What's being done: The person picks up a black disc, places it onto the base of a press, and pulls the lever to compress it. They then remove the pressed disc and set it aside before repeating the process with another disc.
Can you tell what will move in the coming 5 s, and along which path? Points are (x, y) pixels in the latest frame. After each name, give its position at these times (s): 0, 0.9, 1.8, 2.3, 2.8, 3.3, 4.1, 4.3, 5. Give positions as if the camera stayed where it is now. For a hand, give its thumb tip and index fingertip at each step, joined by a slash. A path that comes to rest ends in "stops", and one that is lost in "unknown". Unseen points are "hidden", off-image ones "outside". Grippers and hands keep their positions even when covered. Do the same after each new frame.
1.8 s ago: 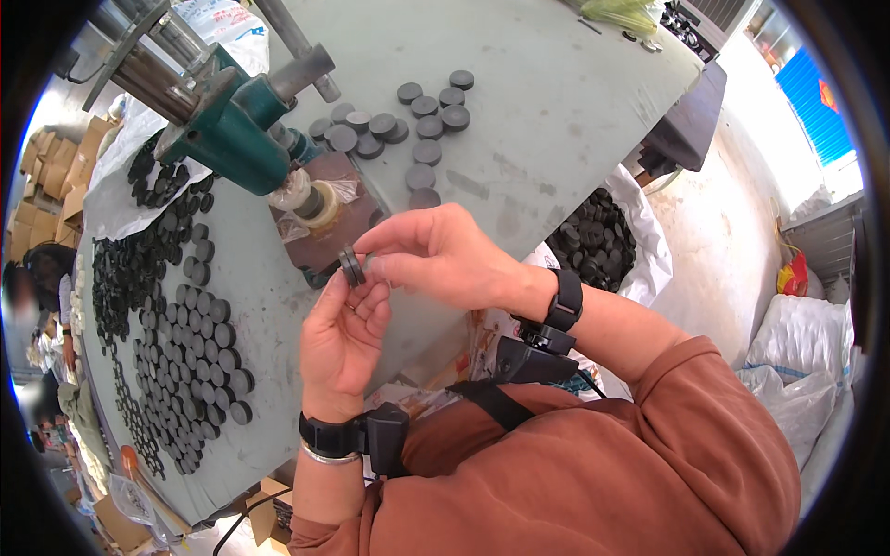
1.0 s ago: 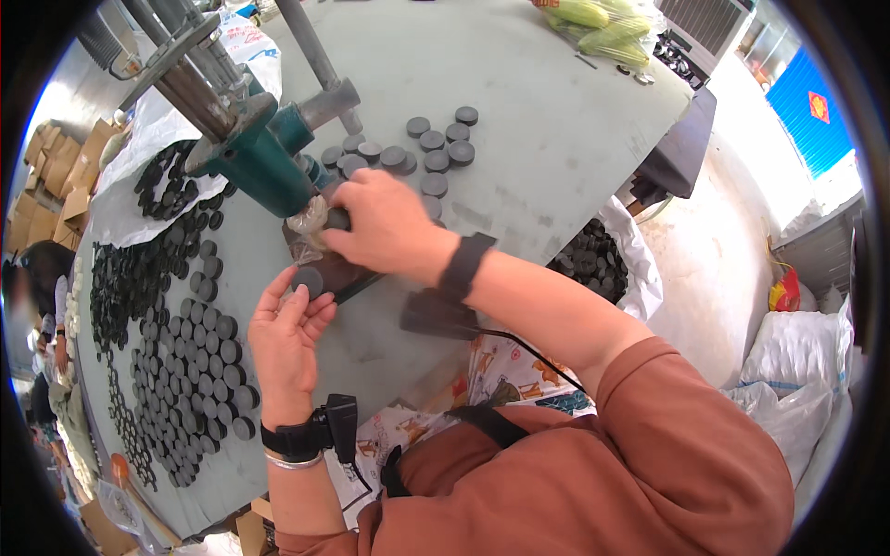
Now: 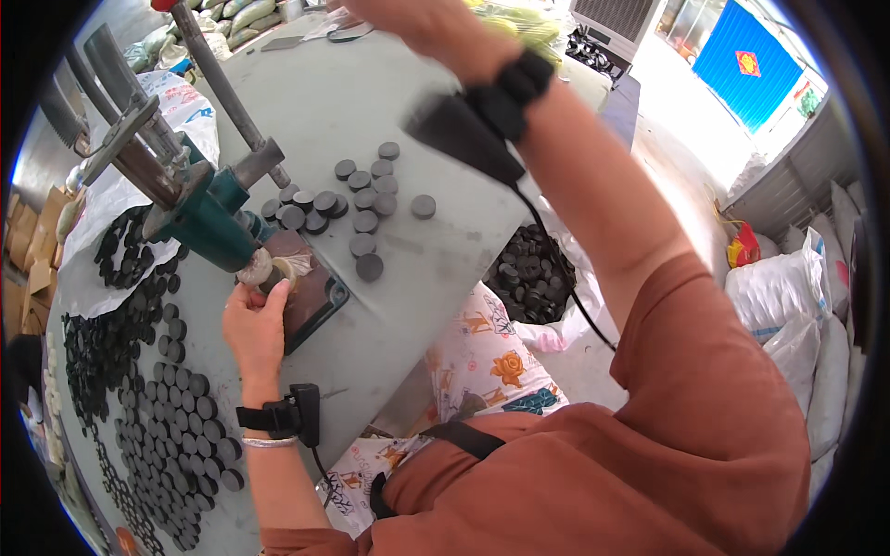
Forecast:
metal press lever with red knob: (216, 76) (286, 176) (296, 159) (234, 95) (272, 146) (323, 208) (243, 114) (234, 96) (323, 216)
black disc: hidden hidden (199, 382) (264, 293) (261, 294) (268, 275) (268, 275) (268, 275) hidden
black disc: hidden hidden hidden hidden hidden (180, 372) (260, 305) (266, 285) (266, 283)
left hand: (284, 281)/(270, 280) (288, 278)/(263, 276) (209, 377)/(191, 375) (278, 292)/(237, 270) (278, 279)/(223, 265) (196, 365)/(174, 360) (269, 308)/(226, 285) (281, 285)/(233, 265) (274, 301)/(218, 280)
right hand: outside (302, 244)/(313, 215) (291, 205)/(297, 191) (161, 19)/(167, 14) (265, 210)/(274, 177) (378, 334)/(378, 323) (134, 27)/(187, 50) (149, 36)/(171, 23) (381, 347)/(369, 335)

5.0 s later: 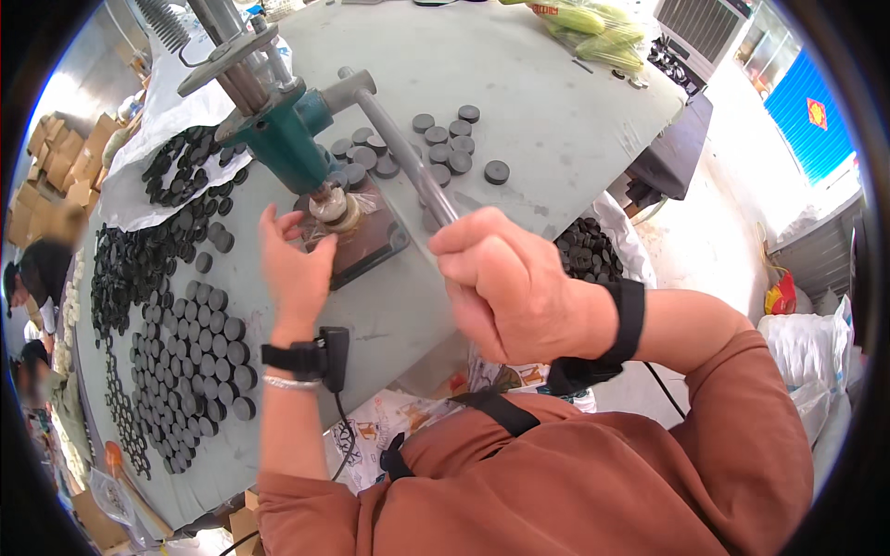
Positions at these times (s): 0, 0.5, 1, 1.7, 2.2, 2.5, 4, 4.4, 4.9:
metal press lever with red knob: (406, 156) (414, 159) (350, 77) (357, 56) (413, 163) (403, 140) (354, 65) (364, 79) (379, 103)
black disc: (224, 242) (227, 240) (300, 242) (318, 219) (331, 211) (331, 211) (331, 211) hidden hidden
black disc: hidden hidden hidden hidden hidden (211, 246) (315, 235) (311, 226) (314, 224)
left hand: (330, 237)/(275, 207) (236, 247)/(214, 237) (308, 253)/(291, 226) (343, 215)/(301, 190) (276, 247)/(245, 227) (223, 248)/(207, 241) (322, 245)/(303, 230) (334, 219)/(281, 195) (339, 217)/(281, 191)
right hand: (448, 289)/(445, 271) (462, 288)/(456, 278) (444, 121)/(426, 93) outside (460, 299)/(452, 281) (472, 259)/(455, 243) outside outside (447, 176)/(445, 176)

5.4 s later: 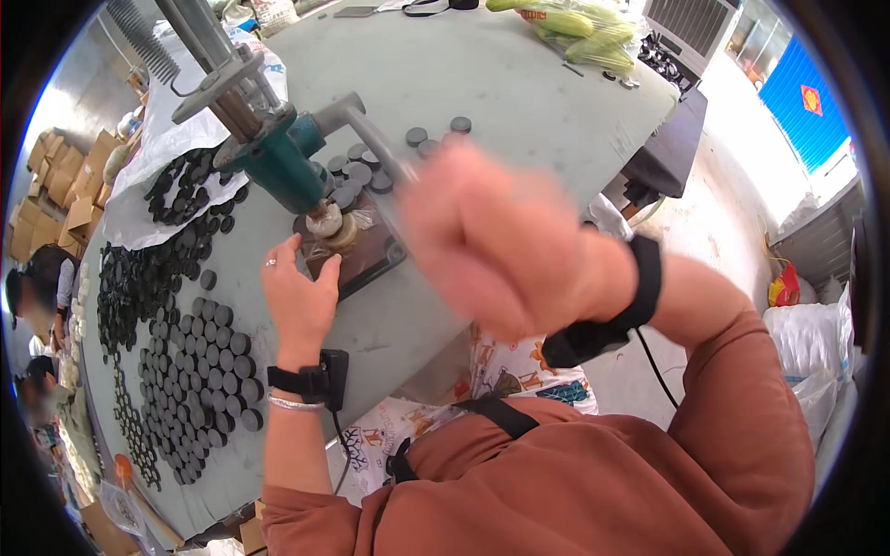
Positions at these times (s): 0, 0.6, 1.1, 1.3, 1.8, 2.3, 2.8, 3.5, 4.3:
metal press lever with red knob: (381, 150) (271, 1) (207, 33) (206, 37) (257, 11) (285, 8) outside (305, 51) (305, 51)
black disc: (328, 229) (355, 211) hidden hidden hidden hidden hidden hidden hidden
bunch of black discs: (231, 378) (231, 378) (231, 378) (231, 378) (231, 378) (235, 347) (287, 290) (281, 303) (281, 303)
left hand: (336, 258)/(298, 235) (399, 228)/(316, 202) (417, 185)/(348, 182) (447, 165)/(390, 143) (304, 377)/(258, 334) (263, 372)/(222, 342) (305, 319)/(268, 283) (377, 364)/(378, 344) (386, 333)/(387, 317)
right hand: (430, 246)/(418, 230) outside outside outside outside outside outside (396, 99)/(395, 98) (419, 175)/(405, 159)

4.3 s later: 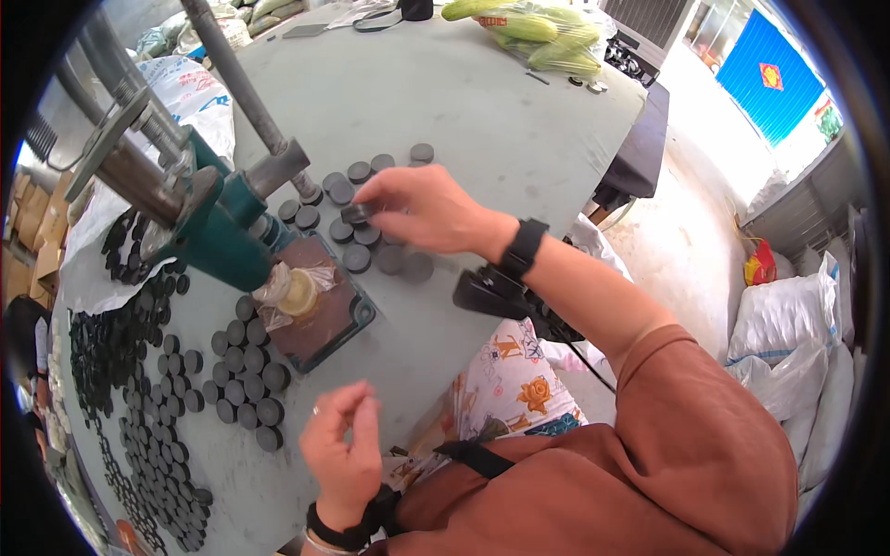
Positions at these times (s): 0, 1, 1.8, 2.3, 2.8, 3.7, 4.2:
black disc: (357, 214) (375, 348) (375, 358) (382, 371) (388, 378) (378, 374) (386, 380)
left hand: (364, 404)/(362, 385) (371, 367)/(355, 336) (378, 380)/(358, 344) (392, 388)/(378, 349) (400, 388)/(384, 365) (395, 388)/(371, 354) (403, 389)/(379, 365)
right hand: (379, 221)/(362, 204) (414, 346)/(389, 318) (391, 367)/(376, 341) (402, 377)/(386, 355) (394, 390)/(396, 372) (400, 381)/(383, 358) (400, 398)/(394, 372)

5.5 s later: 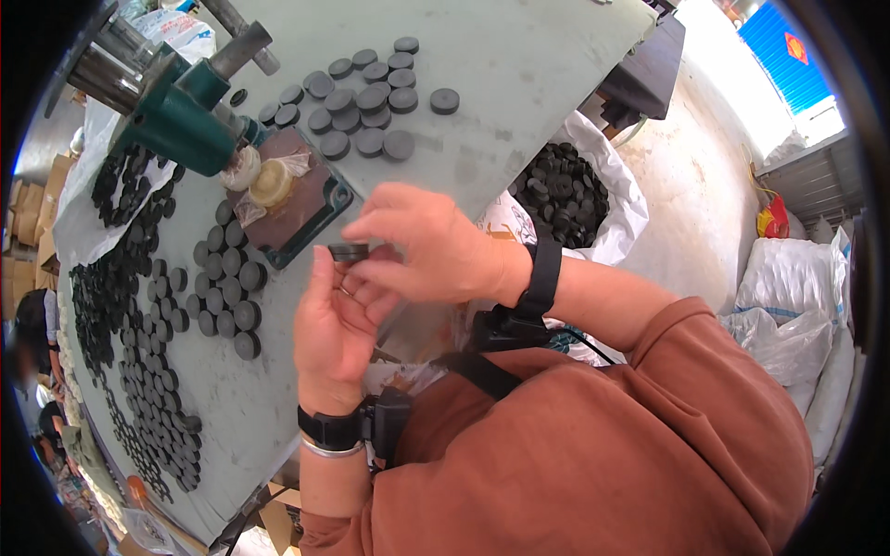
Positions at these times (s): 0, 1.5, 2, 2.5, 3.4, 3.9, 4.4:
metal press lever with red knob: (227, 14) (225, 6) (235, 21) outside (211, 94) (230, 8) hidden
black disc: (348, 252) (254, 269) (251, 186) (247, 190) (257, 179) (257, 179) hidden
black disc: hidden hidden hidden hidden (240, 247) (262, 199) (256, 193)
left hand: (310, 252)/(364, 245) (272, 279)/(245, 259) (276, 191)/(224, 175) (277, 182)/(227, 172) (250, 258)/(229, 244) (281, 199)/(225, 180) (282, 180)/(238, 166)

